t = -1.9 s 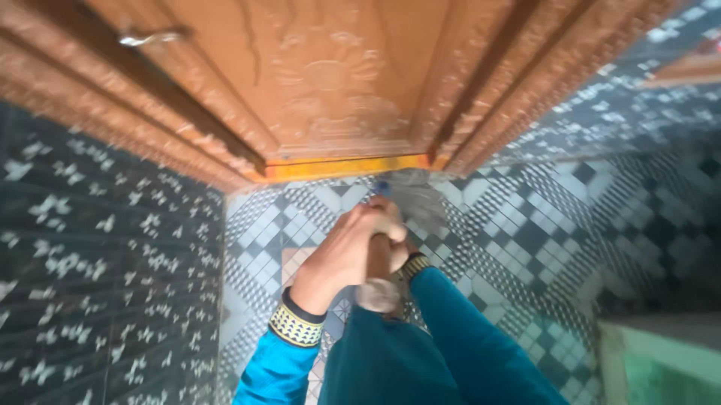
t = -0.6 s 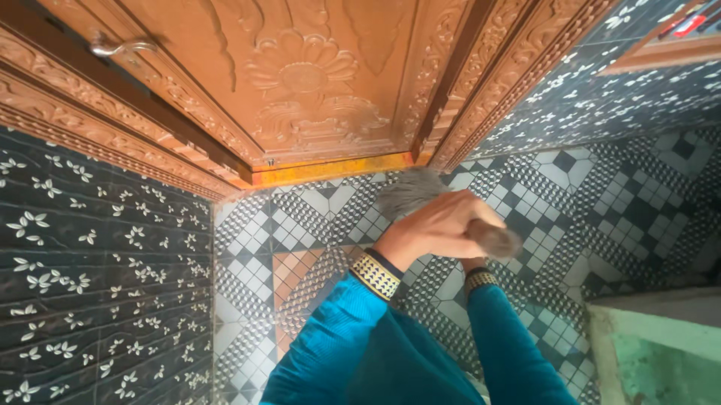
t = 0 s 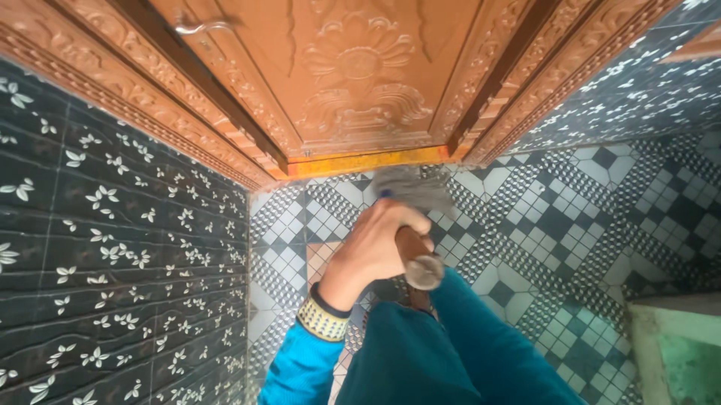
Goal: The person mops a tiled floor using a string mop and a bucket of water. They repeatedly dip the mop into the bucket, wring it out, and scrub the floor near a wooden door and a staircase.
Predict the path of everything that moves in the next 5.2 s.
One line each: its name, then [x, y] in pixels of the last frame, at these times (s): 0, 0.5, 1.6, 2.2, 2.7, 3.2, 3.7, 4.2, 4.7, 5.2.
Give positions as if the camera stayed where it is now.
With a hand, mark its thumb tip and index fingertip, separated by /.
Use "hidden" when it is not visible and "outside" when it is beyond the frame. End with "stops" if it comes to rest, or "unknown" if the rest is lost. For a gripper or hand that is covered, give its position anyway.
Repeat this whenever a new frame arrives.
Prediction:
string mop with wooden handle: [410, 239] [397, 224] [454, 237] [402, 233] [478, 224] [433, 234] [372, 237] [391, 238] [261, 286] [155, 294]
left hand: [430, 244]/[418, 235] [456, 217]/[447, 219] [472, 243]/[464, 224] [452, 235]/[449, 227] [502, 251]/[494, 245] [457, 241]/[445, 230] [425, 229]/[424, 218] [405, 263]/[399, 256] [241, 317]/[232, 303] [99, 308]/[107, 302]
right hand: [447, 223]/[430, 235] [449, 201]/[426, 219] [478, 216]/[466, 227] [459, 222]/[445, 233] [531, 224]/[522, 229] [434, 212]/[433, 216] [396, 225]/[393, 230] [439, 220]/[432, 226] [289, 247]/[286, 254] [208, 282]/[203, 291]

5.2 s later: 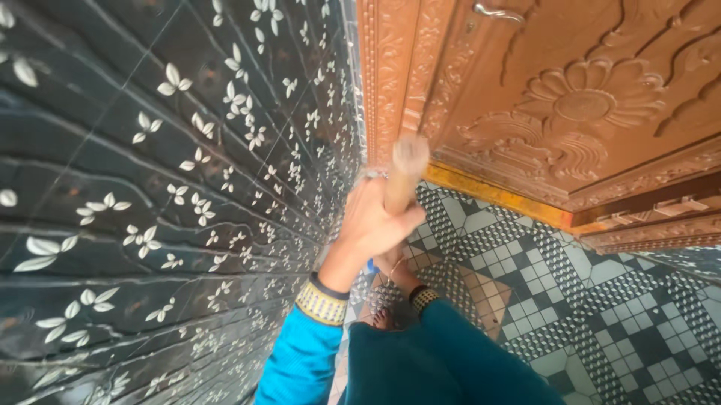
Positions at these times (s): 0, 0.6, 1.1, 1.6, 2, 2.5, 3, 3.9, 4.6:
string mop with wooden handle: [391, 214] [420, 209] [447, 182] [421, 214] [398, 236] [382, 222] [405, 249] [481, 276] [349, 255]
left hand: [418, 210]/[410, 207] [456, 235]/[450, 229] [478, 182]/[458, 181] [467, 255]/[467, 248] [429, 245]/[433, 235] [395, 231]/[385, 230] [420, 285]/[414, 273] [506, 312]/[496, 299] [374, 261]/[360, 260]
right hand: [398, 223]/[390, 228] [448, 208]/[433, 200] [415, 216]/[396, 207] [424, 218]/[411, 205] [428, 229]/[412, 226] [361, 237]/[346, 232] [392, 240]/[393, 227] [475, 253]/[470, 250] [336, 264]/[337, 254]

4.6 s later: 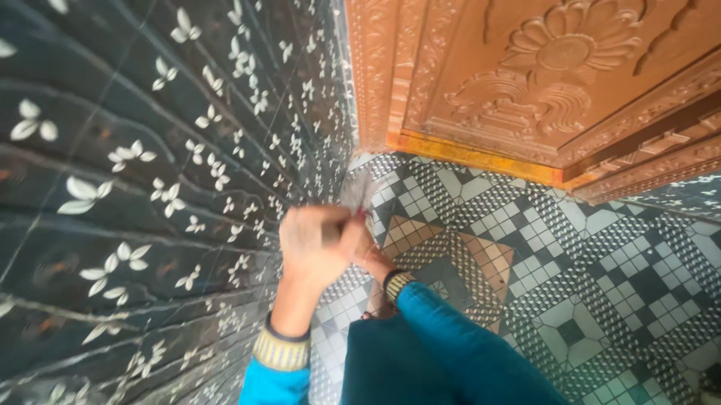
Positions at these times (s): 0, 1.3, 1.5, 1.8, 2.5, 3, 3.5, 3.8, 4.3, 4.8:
string mop with wooden handle: [344, 225] [386, 177] [388, 175] [387, 179] [408, 174] [405, 133] [429, 204] [440, 201] [456, 201] [490, 232]
left hand: [365, 218]/[351, 220] [403, 170]/[387, 179] [404, 169]/[388, 181] [407, 181]/[397, 179] [429, 171]/[423, 172] [423, 126]/[408, 132] [463, 231]/[443, 227] [475, 211]/[453, 187] [518, 217]/[470, 223] [588, 314]/[546, 288]
right hand: [334, 240]/[334, 231] [343, 229]/[343, 224] [338, 256]/[338, 246] [368, 192]/[350, 189] [385, 200]/[371, 189] [353, 234]/[352, 213] [438, 200]/[432, 176] [404, 214]/[409, 198] [411, 219]/[419, 210] [455, 224]/[458, 212]

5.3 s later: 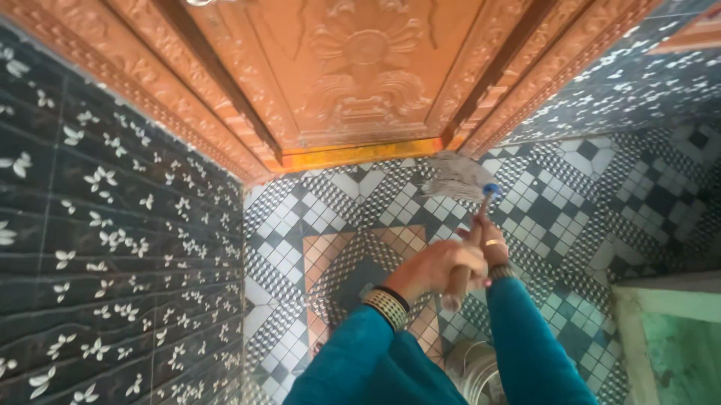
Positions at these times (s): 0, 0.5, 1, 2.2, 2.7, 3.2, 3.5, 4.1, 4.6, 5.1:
string mop with wooden handle: [477, 231] [408, 233] [270, 270] [224, 254] [205, 282] [216, 264] [240, 261] [250, 261] [269, 237] [281, 242]
left hand: [483, 288]/[476, 280] [412, 280]/[399, 267] [287, 313]/[275, 323] [262, 285]/[254, 286] [172, 285]/[173, 298] [188, 271]/[189, 276] [259, 277]/[259, 267] [224, 233]/[217, 248] [238, 247]/[224, 242] [290, 239]/[277, 256]
right hand: [461, 233]/[472, 220] [405, 219]/[407, 221] [276, 267]/[274, 264] [268, 255]/[245, 251] [215, 311]/[205, 313] [236, 277]/[226, 281] [268, 239]/[251, 235] [259, 273]/[265, 262] [268, 258]/[271, 241] [329, 214]/[280, 215]

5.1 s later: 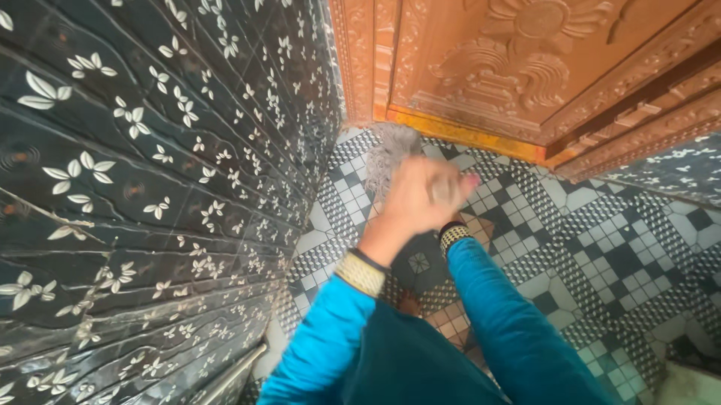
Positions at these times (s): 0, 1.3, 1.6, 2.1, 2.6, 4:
string mop with wooden handle: [428, 186] [511, 191] [500, 204] [545, 222] [573, 213] [612, 228]
left hand: [474, 181]/[447, 195] [577, 197]/[571, 178] [607, 133]/[584, 144] [611, 251]/[604, 242] [656, 248]/[637, 234] outside/[703, 257]
right hand: [467, 177]/[416, 163] [469, 182]/[474, 185] [461, 207]/[466, 222] [490, 204]/[484, 200] [521, 204]/[518, 201] [554, 218]/[551, 216]

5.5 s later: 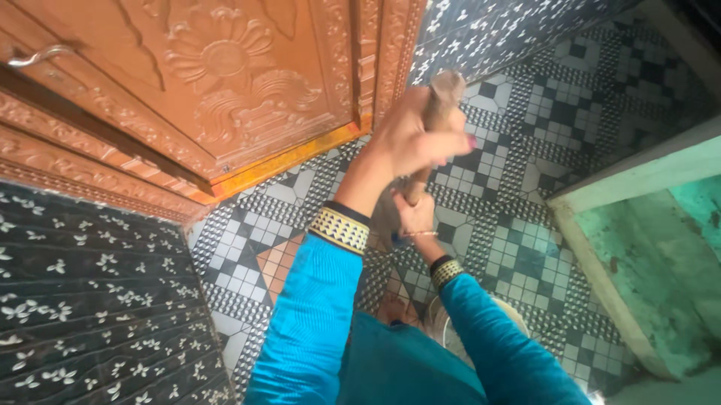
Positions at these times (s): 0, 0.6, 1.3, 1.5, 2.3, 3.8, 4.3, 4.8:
string mop with wooden handle: [417, 186] [402, 192] [449, 177] [426, 186] [435, 182] [398, 206] [268, 279] [302, 267]
left hand: [462, 141]/[440, 152] [439, 162]/[422, 173] [483, 167]/[471, 170] [460, 127]/[446, 143] [464, 188]/[443, 196] [442, 266]/[435, 257] [346, 300]/[337, 293] [380, 278]/[375, 256]
right hand: [396, 193]/[401, 205] [381, 187]/[388, 190] [422, 180]/[426, 183] [416, 199]/[421, 203] [423, 189]/[411, 185] [382, 193]/[385, 194] [266, 290]/[263, 281] [304, 263]/[294, 258]

